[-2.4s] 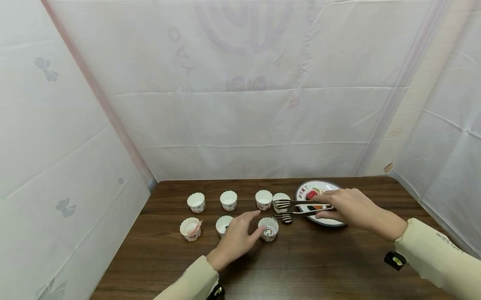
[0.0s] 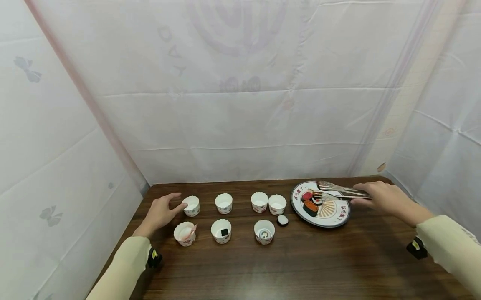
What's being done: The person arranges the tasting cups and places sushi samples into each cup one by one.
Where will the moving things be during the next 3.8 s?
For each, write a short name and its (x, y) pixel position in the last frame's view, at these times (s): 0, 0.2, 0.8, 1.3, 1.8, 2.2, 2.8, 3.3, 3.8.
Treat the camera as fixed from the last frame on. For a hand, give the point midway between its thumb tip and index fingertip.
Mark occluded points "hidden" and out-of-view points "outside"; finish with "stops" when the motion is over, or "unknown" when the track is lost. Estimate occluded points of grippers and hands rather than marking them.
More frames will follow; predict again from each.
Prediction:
metal serving tongs: (343, 193) (345, 194) (347, 197) (342, 198) (342, 199) (342, 199) (345, 196) (344, 188) (329, 179)
small sushi roll with pink center: (317, 198) (317, 198) (317, 198) (317, 198) (317, 198) (317, 198) (317, 198) (319, 194) (304, 185)
right hand: (347, 195) (349, 197) (350, 201) (347, 202) (346, 203) (347, 203) (350, 198) (349, 190) (334, 179)

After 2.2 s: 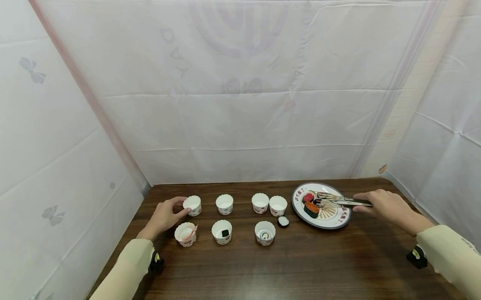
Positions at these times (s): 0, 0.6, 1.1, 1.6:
metal serving tongs: (343, 201) (346, 197) (345, 190) (330, 180)
small sushi roll with pink center: (319, 201) (319, 201) (320, 195) (305, 186)
right hand: (348, 205) (351, 200) (350, 191) (335, 181)

